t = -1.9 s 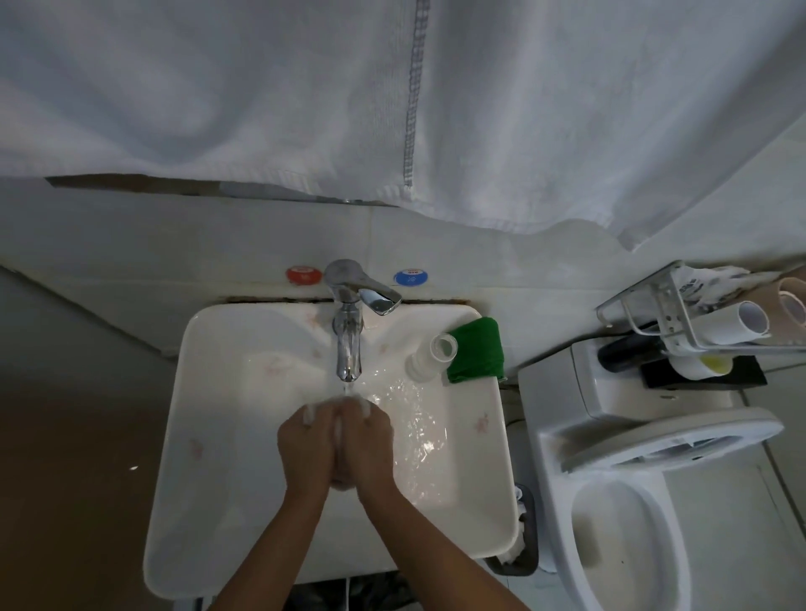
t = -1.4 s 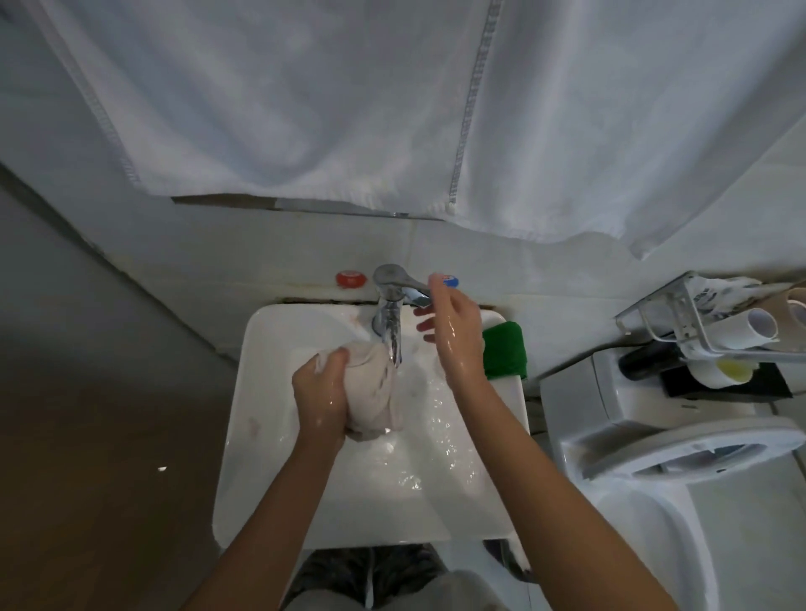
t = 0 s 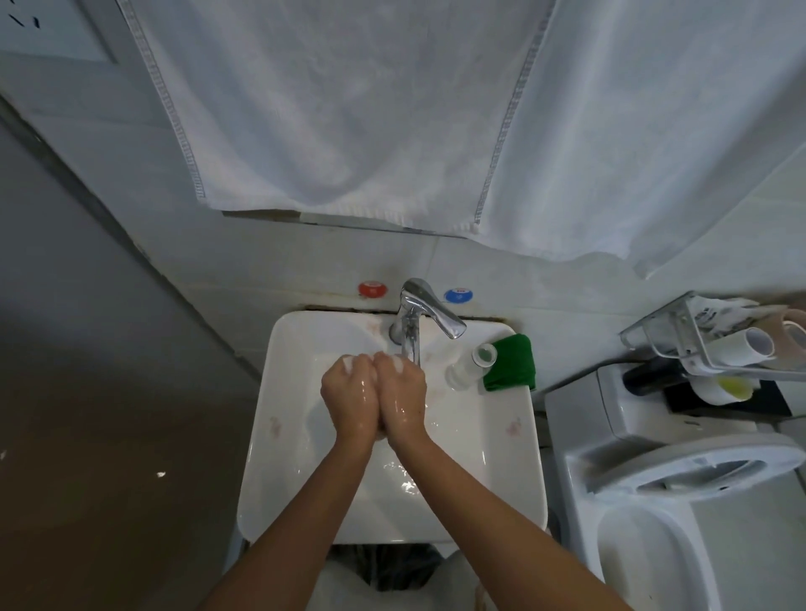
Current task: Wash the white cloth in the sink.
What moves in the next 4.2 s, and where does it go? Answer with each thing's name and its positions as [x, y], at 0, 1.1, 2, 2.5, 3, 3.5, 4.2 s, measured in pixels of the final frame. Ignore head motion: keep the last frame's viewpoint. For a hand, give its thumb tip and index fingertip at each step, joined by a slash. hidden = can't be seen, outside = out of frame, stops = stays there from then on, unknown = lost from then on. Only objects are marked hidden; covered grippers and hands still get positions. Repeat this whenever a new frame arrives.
white cloth: [375, 384] [375, 333] [362, 307] [416, 321] [416, 336] [424, 339] [558, 396]
left hand: [361, 361]/[375, 372] [361, 295]/[378, 322] [331, 279]/[349, 254] [382, 200]/[389, 232] [398, 254]/[368, 265] [278, 248]/[305, 250] [430, 349]/[431, 332]
right hand: [372, 354]/[370, 365] [366, 308]/[355, 322] [412, 231]/[442, 281] [471, 196]/[480, 253] [500, 270]/[499, 257] [521, 179]/[511, 235] [593, 129]/[630, 232]

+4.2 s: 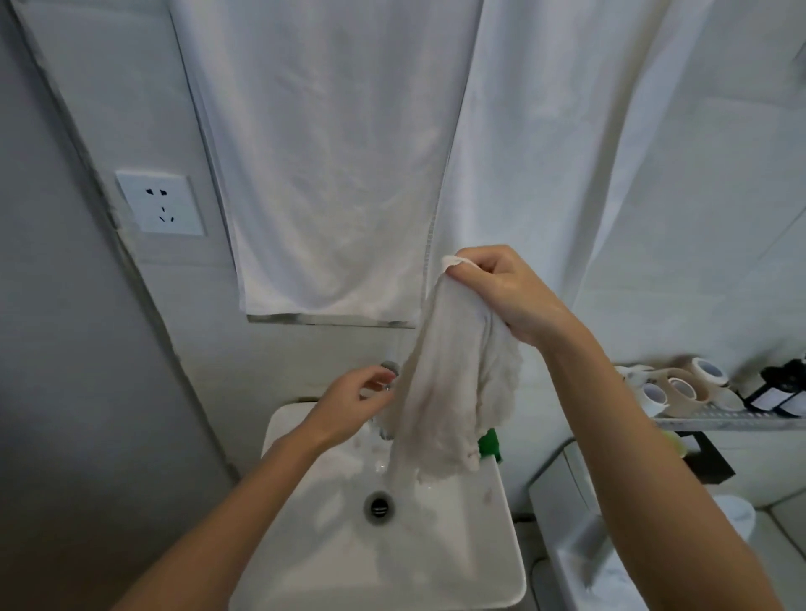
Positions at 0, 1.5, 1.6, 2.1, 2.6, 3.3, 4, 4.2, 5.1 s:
white cloth: [453, 378] [455, 410] [446, 416] [387, 423] [377, 422] [326, 374] [371, 428] [376, 419] [387, 414]
left hand: [396, 391]/[396, 383] [335, 450]/[327, 462] [313, 428]/[325, 425] [406, 358]/[375, 372] [378, 357]/[361, 371] [309, 309]/[297, 318] [273, 351]/[253, 362] [327, 347]/[322, 358] [376, 368]/[375, 358]
right hand: [440, 255]/[470, 295] [509, 288]/[539, 316] [495, 313]/[516, 326] [391, 345]/[402, 353] [406, 380]/[416, 394] [413, 380]/[437, 400] [483, 293]/[511, 328] [429, 323]/[444, 347] [406, 339]/[409, 356]

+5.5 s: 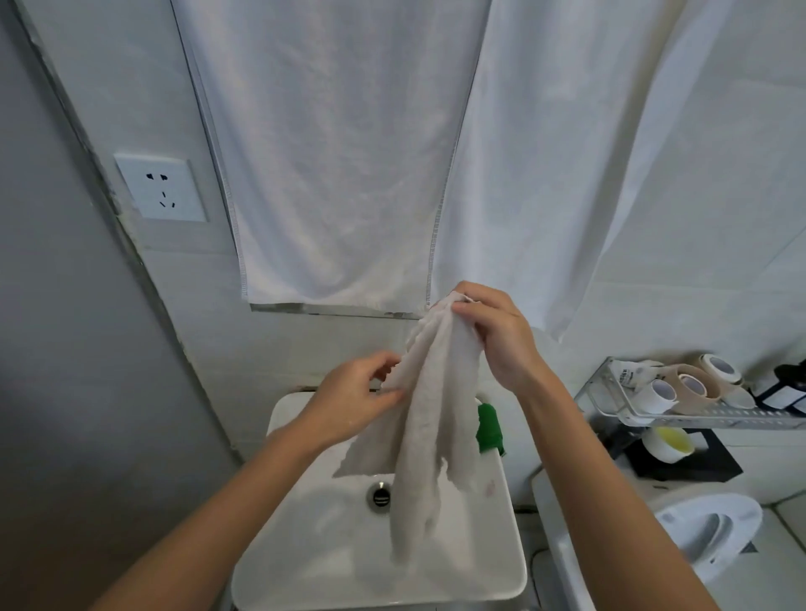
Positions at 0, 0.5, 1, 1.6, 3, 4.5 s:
white cloth: [426, 409] [442, 387] [400, 370] [396, 391] [414, 367] [404, 369]
left hand: [408, 390]/[409, 373] [357, 414]/[351, 425] [296, 316]/[299, 323] [361, 307]/[358, 322] [379, 336]/[397, 332] [357, 326]/[356, 290]
right hand: [449, 309]/[455, 328] [504, 289]/[522, 307] [529, 303]/[534, 331] [451, 315]/[456, 330] [490, 318]/[475, 327] [442, 360]/[473, 310]

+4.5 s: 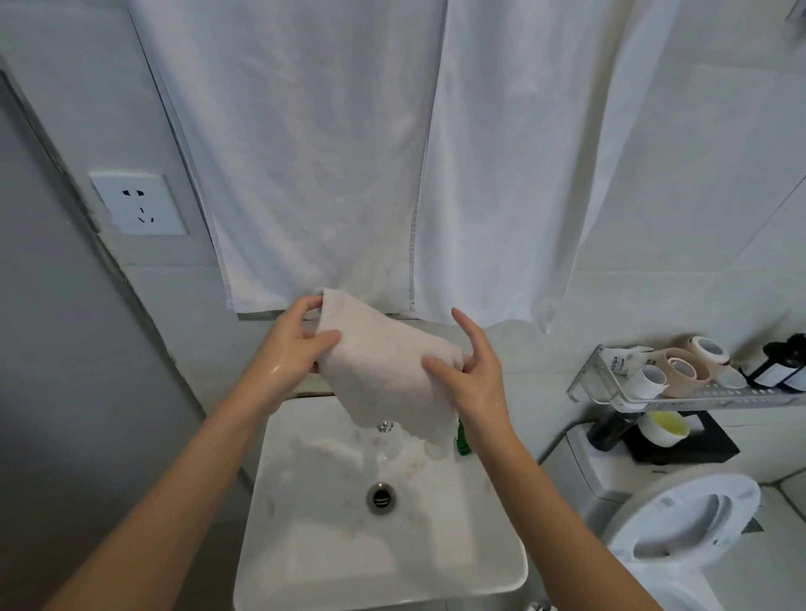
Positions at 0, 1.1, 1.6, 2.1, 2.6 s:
white cloth: [387, 369] [408, 401] [476, 463] [522, 475] [487, 459]
left hand: [339, 329]/[335, 293] [367, 351]/[372, 353] [436, 404]/[442, 421] [501, 474]/[487, 451] [463, 454]/[450, 457]
right hand: [424, 357]/[452, 307] [455, 351]/[454, 364] [523, 427]/[514, 429] [552, 441]/[546, 449] [510, 429]/[522, 426]

